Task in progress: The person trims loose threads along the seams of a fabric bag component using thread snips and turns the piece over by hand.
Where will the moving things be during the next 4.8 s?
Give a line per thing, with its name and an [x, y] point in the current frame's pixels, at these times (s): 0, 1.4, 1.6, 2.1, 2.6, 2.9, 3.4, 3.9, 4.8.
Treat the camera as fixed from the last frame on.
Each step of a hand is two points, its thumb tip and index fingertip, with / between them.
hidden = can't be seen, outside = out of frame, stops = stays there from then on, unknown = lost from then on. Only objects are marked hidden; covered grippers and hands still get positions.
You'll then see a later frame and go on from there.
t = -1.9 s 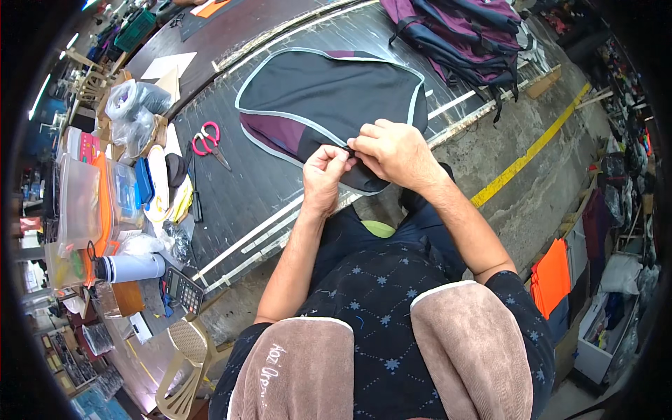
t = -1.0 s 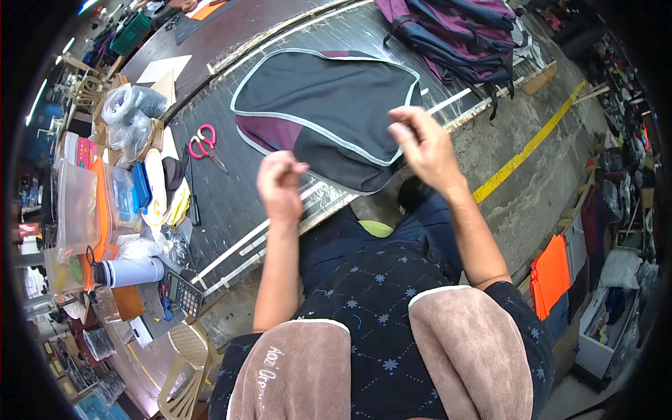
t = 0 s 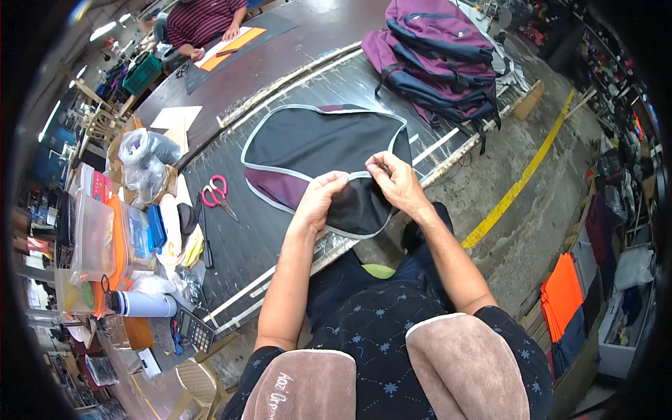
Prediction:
black and purple fabric bag with grey trim: [328, 157] [312, 174] [313, 172] [311, 173] [309, 177] [324, 188] [315, 193] [312, 189] [287, 149]
left hand: [348, 178]/[352, 181] [369, 200]/[367, 192] [359, 190]/[364, 192] [352, 192]/[358, 196] [355, 198]/[354, 190] [316, 195]/[309, 195] [251, 192]/[253, 192] [251, 180]/[248, 179] [314, 208]/[300, 191]
right hand: [372, 168]/[372, 164] [390, 187]/[387, 179] [378, 181]/[377, 181] [374, 193]/[370, 187] [383, 183]/[384, 184] [383, 194]/[401, 200] [365, 163]/[373, 164] [359, 154]/[365, 152] [407, 143]/[401, 145]

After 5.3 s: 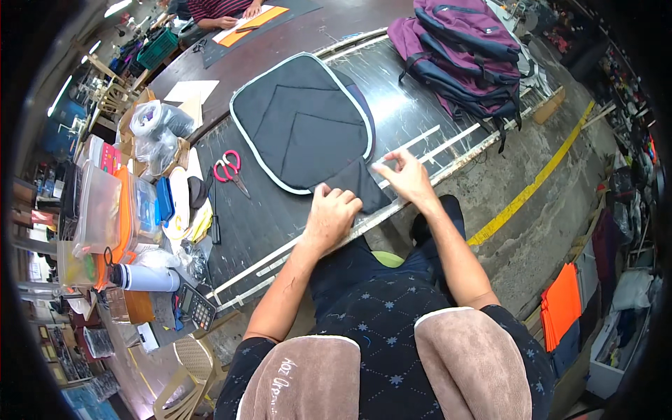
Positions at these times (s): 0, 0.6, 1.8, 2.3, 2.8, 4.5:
black and purple fabric bag with grey trim: [306, 128] [312, 138] stops
left hand: [352, 210]/[352, 207] [353, 177]/[354, 170] [352, 182]/[351, 180] [352, 183]/[351, 181] [352, 183]/[351, 181] [242, 217]/[241, 212]
right hand: [376, 167]/[389, 160] [372, 178]/[379, 181] [367, 185]/[375, 179] [365, 186]/[373, 179] [364, 187]/[371, 182] [414, 173]/[425, 164]

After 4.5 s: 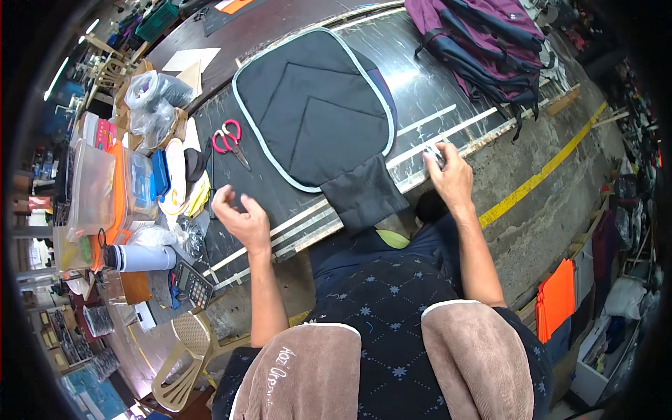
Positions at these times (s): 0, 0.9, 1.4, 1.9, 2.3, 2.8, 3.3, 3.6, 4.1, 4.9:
black and purple fabric bag with grey trim: [317, 115] [317, 115] [312, 112] [359, 114] [337, 100] [330, 107] [331, 105] [332, 106] [334, 108] [345, 119]
small dark thread snips: [437, 157] [438, 145] [434, 138] [426, 193] [412, 177] [392, 157] [396, 159] [394, 162] [392, 168] [418, 178]
left hand: [240, 196]/[238, 191] [293, 156]/[276, 140] [269, 147]/[275, 162] [250, 123]/[250, 146] [285, 154]/[299, 166] [348, 171]/[360, 183] [361, 170]/[356, 161] [356, 159]/[353, 161] [305, 156]/[312, 170] [371, 211]/[375, 201]
right hand: [423, 154]/[435, 146] [429, 141]/[437, 133] [436, 138]/[437, 138] [405, 188]/[425, 197] [408, 102]/[427, 123] [367, 156]/[376, 172] [377, 159]/[377, 168] [374, 165]/[377, 172] [380, 172]/[382, 179] [400, 180]/[412, 189]

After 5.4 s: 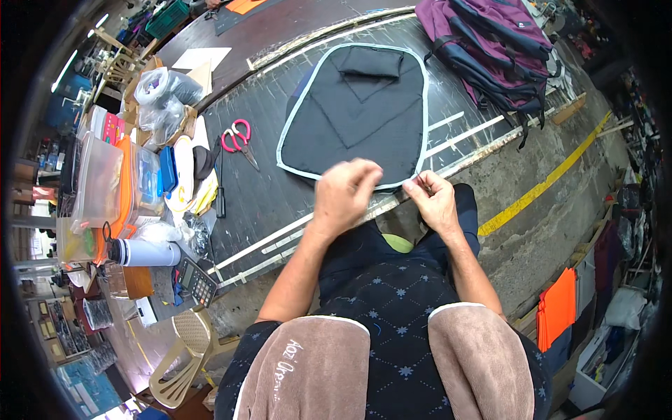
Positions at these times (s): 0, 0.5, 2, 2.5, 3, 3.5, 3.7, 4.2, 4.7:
black and purple fabric bag with grey trim: [355, 119] [368, 103] [363, 104] [365, 103] [364, 104] [368, 104] [367, 103] [364, 110] [366, 110]
small dark thread snips: [423, 185] hidden [436, 164] [419, 170] [417, 169] [442, 167] [432, 141] [411, 151] [412, 153]
left hand: [368, 167]/[365, 168] [303, 143]/[305, 164] [392, 152]/[401, 169] [389, 153]/[400, 166] [389, 154]/[403, 162] [394, 165]/[392, 161] [393, 160]/[399, 153] [381, 134]/[383, 130] [391, 142]/[396, 138]
right hand: [403, 183]/[414, 193] [443, 132]/[450, 134] [427, 161]/[434, 155] [409, 172]/[422, 163] [411, 170]/[420, 166] [431, 165]/[441, 152] [424, 142]/[431, 126] [398, 148]/[411, 136] [398, 151]/[413, 144]

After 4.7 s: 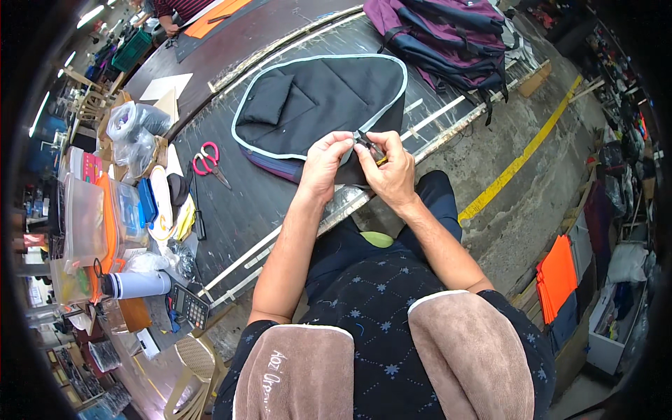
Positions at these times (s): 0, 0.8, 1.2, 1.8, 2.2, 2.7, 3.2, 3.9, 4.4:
black and purple fabric bag with grey trim: [320, 113] [317, 117] [311, 120] [301, 132] [302, 132] [298, 134] [296, 134] stops
small dark thread snips: [371, 147] [367, 146] [365, 135] [342, 153] [339, 158] [329, 167] [327, 164] [302, 179] [299, 180]
left hand: [350, 140]/[354, 136] [337, 148]/[342, 145] [318, 158]/[324, 158] [297, 179]/[297, 169] [300, 184]/[297, 181] [295, 181]/[279, 174] [296, 184]/[291, 184] [296, 187]/[293, 189] [296, 189]/[294, 190]
right hand: [357, 148]/[370, 138] [358, 143]/[359, 135] [357, 139]/[359, 131] [330, 163]/[333, 159] [319, 167]/[326, 167] [309, 174]/[315, 179] [310, 172]/[317, 170] [312, 185]/[311, 176] [309, 186]/[308, 177]

